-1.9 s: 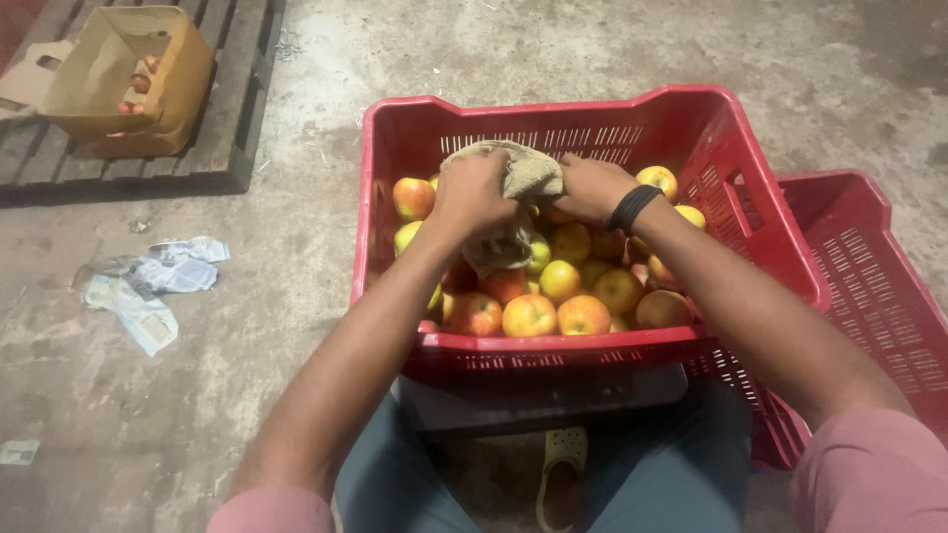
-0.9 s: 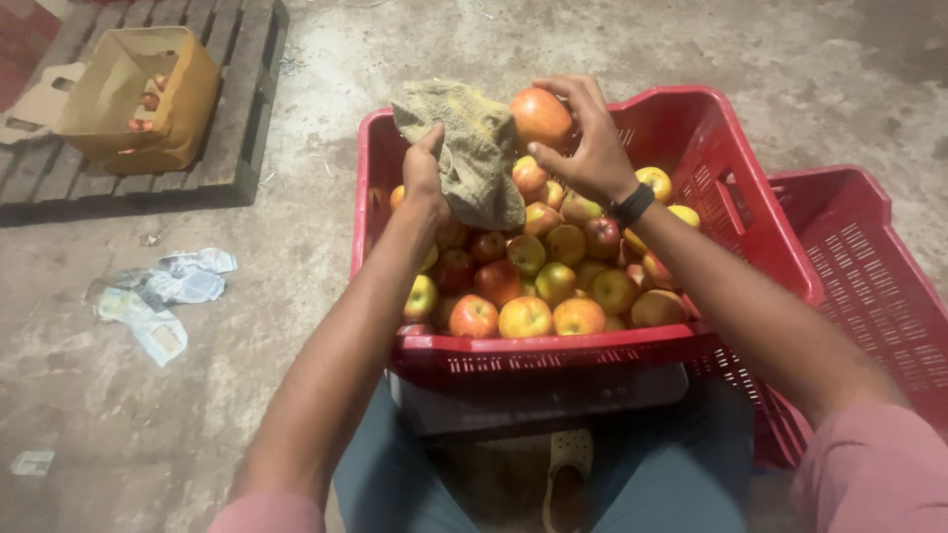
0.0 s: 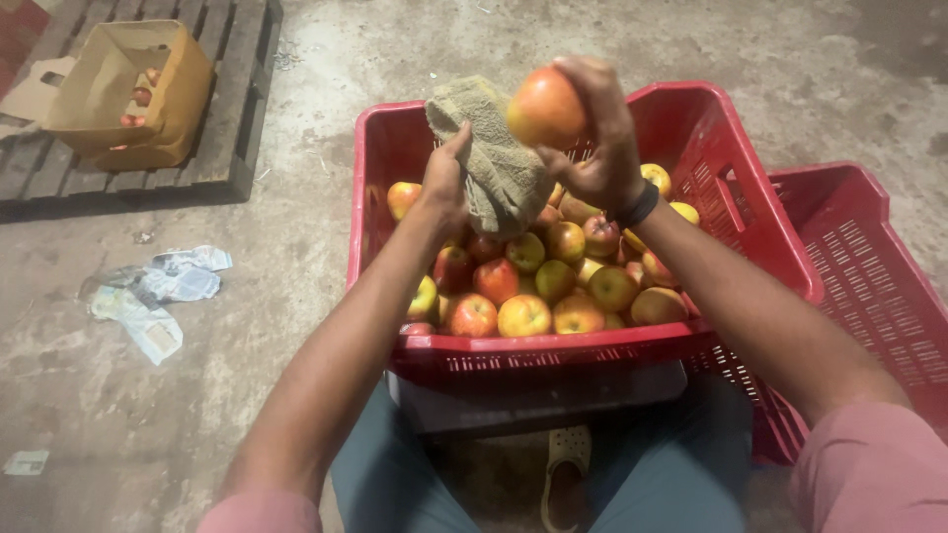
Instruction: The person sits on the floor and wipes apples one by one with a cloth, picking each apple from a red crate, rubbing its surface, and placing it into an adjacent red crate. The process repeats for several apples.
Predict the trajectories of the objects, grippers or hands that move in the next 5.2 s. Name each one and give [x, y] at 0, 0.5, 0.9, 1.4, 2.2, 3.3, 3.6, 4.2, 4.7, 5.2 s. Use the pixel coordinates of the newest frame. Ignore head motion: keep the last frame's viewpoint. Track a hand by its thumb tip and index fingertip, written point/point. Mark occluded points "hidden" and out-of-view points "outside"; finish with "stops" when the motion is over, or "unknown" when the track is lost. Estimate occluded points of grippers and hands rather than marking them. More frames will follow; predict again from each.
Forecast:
beige wiping cloth: [489, 155] [468, 131] [481, 106] [472, 149] [468, 144] [467, 151] [464, 135] [476, 151] [478, 163] [488, 165]
red and yellow apple: [547, 110] [515, 138] [543, 99] [529, 118] [526, 127] [513, 128] [513, 148] [521, 150] [522, 143] [520, 132]
left hand: [467, 120]/[499, 119] [447, 112]/[475, 103] [415, 121]/[481, 119] [466, 128]/[523, 133] [435, 124]/[494, 120] [442, 119]/[502, 113] [447, 117]/[508, 113] [451, 116]/[513, 115] [462, 121]/[523, 126] [469, 128]/[532, 133]
right hand: [538, 145]/[559, 66] [518, 184]/[511, 92] [543, 147]/[543, 79] [533, 161]/[526, 96] [528, 163]/[519, 101] [510, 163]/[500, 88] [518, 184]/[500, 113] [514, 183]/[503, 118] [519, 178]/[508, 108] [507, 170]/[498, 100]

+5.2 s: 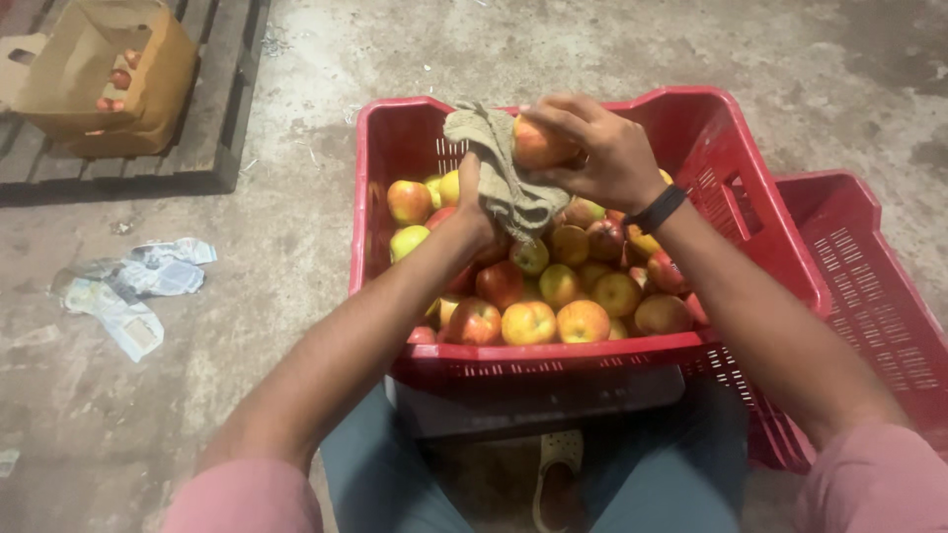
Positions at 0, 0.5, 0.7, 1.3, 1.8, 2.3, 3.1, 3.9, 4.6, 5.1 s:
beige wiping cloth: [504, 170] [508, 173] [498, 175] [501, 175] [498, 180] [498, 178] [508, 190] [508, 187] [505, 181] [511, 178]
red and yellow apple: [545, 141] [546, 132] [543, 163] [541, 159] [534, 164] [534, 167] [532, 158] [541, 164] [541, 142] [547, 130]
left hand: [485, 132]/[550, 139] [489, 135]/[553, 141] [490, 137]/[554, 144] [486, 131]/[550, 138] [492, 134]/[553, 142] [487, 130]/[548, 138] [503, 143]/[559, 149] [499, 139]/[559, 149] [497, 134]/[562, 145] [490, 130]/[557, 140]
right hand: [528, 179]/[524, 107] [538, 169]/[525, 104] [547, 190]/[531, 110] [546, 195]/[526, 122] [535, 198]/[529, 133] [543, 194]/[526, 138] [533, 189]/[523, 119] [542, 204]/[522, 125] [520, 175]/[543, 91] [541, 167]/[554, 91]

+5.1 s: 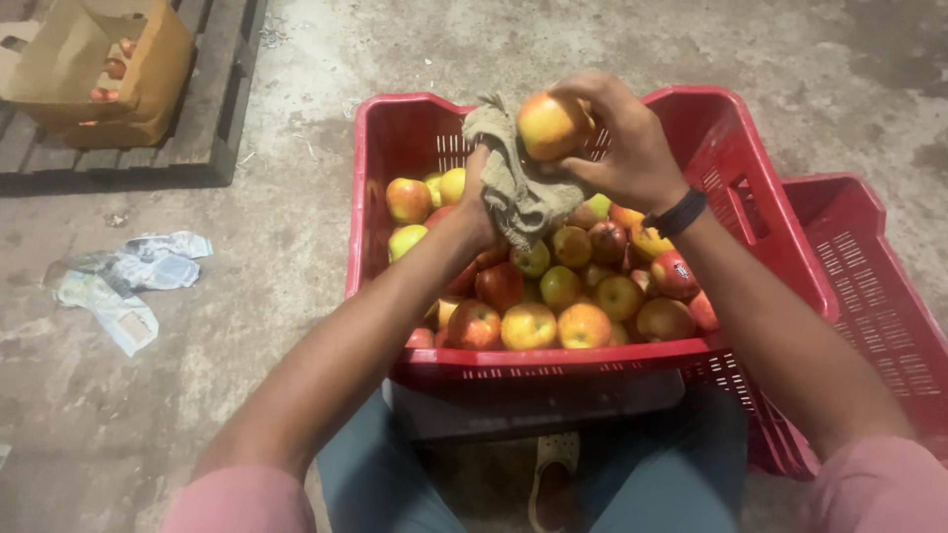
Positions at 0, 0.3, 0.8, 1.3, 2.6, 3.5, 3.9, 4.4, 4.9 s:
beige wiping cloth: [514, 175] [501, 167] [505, 170] [501, 164] [497, 165] [498, 173] [511, 174] stops
red and yellow apple: [552, 126] [551, 149] [550, 154] [546, 140] [545, 145] [545, 153] [546, 129] [539, 135] [540, 147]
right hand: [546, 164]/[561, 86] [559, 186]/[542, 110] [548, 189]/[535, 104] [546, 167]/[547, 82] [541, 173]/[534, 105] [560, 178]/[544, 97] [550, 171]/[545, 97] [540, 176]/[543, 92] [539, 173]/[540, 94]

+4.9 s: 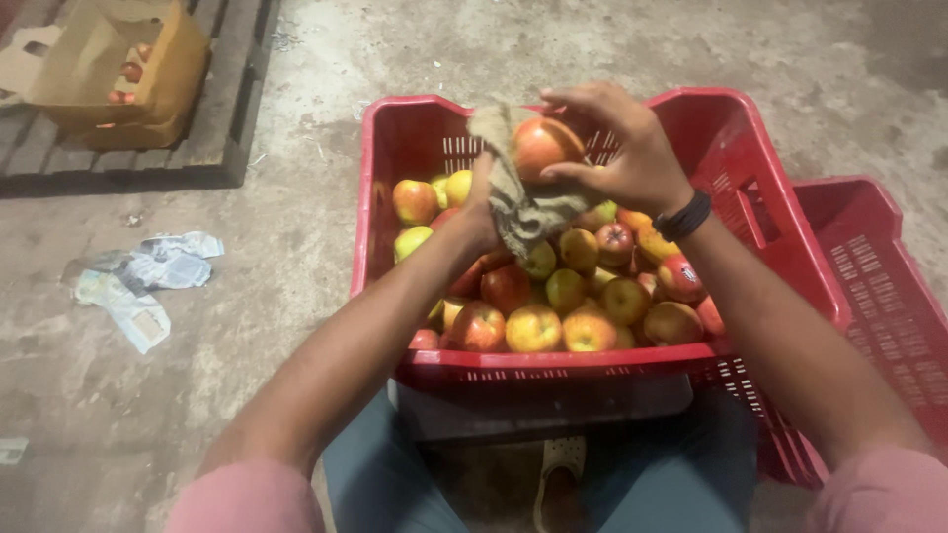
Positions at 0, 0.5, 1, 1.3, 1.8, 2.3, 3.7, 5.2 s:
beige wiping cloth: [517, 184] [512, 174] [516, 170] [504, 154] [510, 159] [512, 169] [514, 173] [520, 162]
red and yellow apple: [548, 150] [548, 137] [563, 126] [558, 151] [550, 186] [553, 167] [553, 149] [556, 165]
left hand: [505, 124]/[568, 139] [499, 124]/[563, 133] [503, 119]/[571, 136] [486, 112]/[551, 130] [486, 104]/[556, 125] [503, 96]/[571, 121] [501, 113]/[572, 129] [517, 120]/[560, 132]
right hand: [546, 175]/[547, 96] [555, 172]/[555, 84] [554, 163]/[587, 85] [563, 192]/[553, 114] [557, 216]/[538, 154] [552, 201]/[536, 121] [566, 196]/[561, 129] [575, 178]/[557, 132]

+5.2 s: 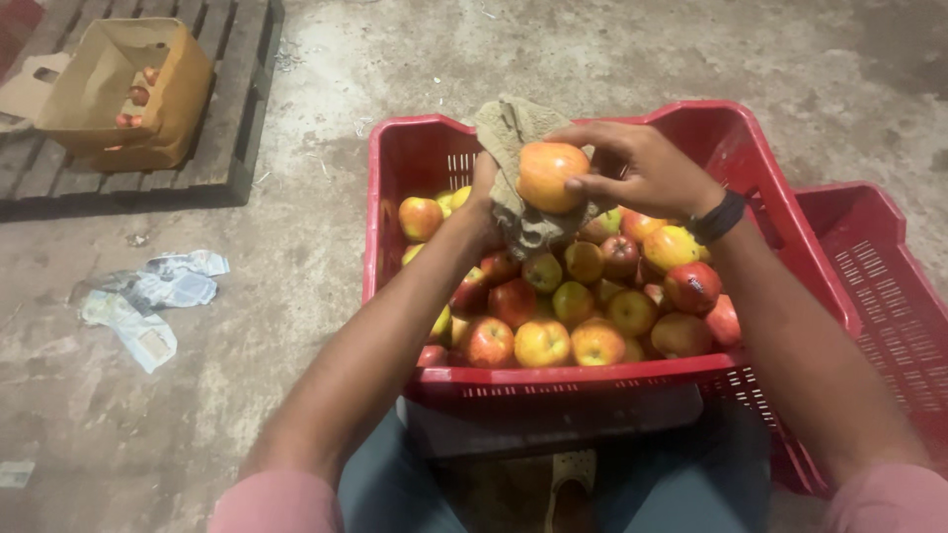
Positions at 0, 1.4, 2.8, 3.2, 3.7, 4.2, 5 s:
beige wiping cloth: [518, 173] [518, 187] [523, 178] [511, 165] [526, 177] [538, 192] [522, 171]
red and yellow apple: [554, 176] [551, 154] [560, 159] [552, 157] [558, 157] [562, 144] [563, 180]
left hand: [514, 132]/[556, 143] [510, 129]/[567, 138] [509, 114]/[579, 144] [510, 110]/[573, 130] [521, 115]/[580, 135] [529, 123]/[580, 142] [514, 115]/[574, 140]
right hand: [573, 189]/[555, 144] [565, 187]/[553, 111] [570, 187]/[560, 116] [565, 192]/[545, 118] [554, 197]/[544, 124] [549, 187]/[563, 117] [566, 213]/[547, 145]

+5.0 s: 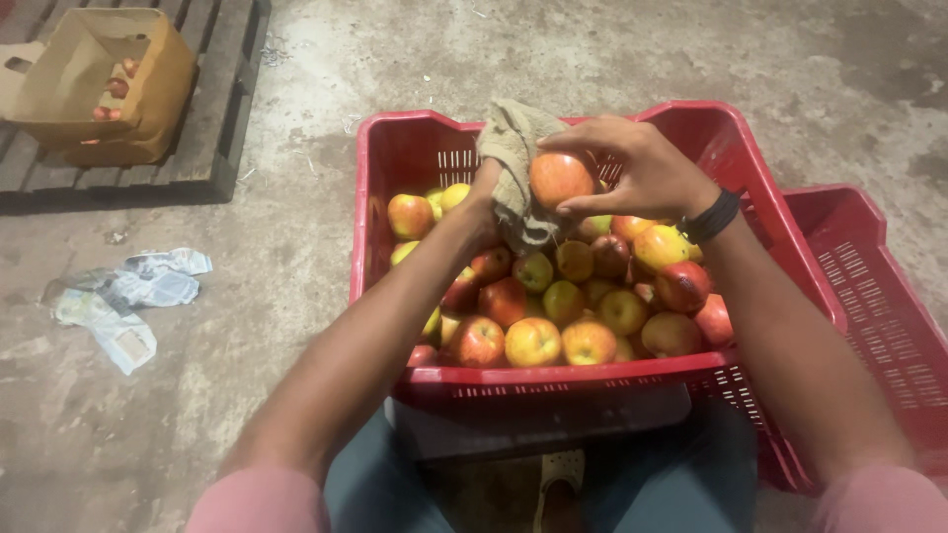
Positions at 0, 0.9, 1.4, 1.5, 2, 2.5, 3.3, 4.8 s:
red and yellow apple: [561, 181] [559, 147] [552, 152] [560, 175] [557, 164] [559, 173] [561, 154] [551, 184]
right hand: [564, 214]/[545, 146] [557, 180]/[563, 98] [559, 184]/[553, 113] [566, 204]/[551, 131] [567, 195]/[556, 110] [557, 212]/[549, 136] [572, 189]/[558, 114] [549, 205]/[532, 138]

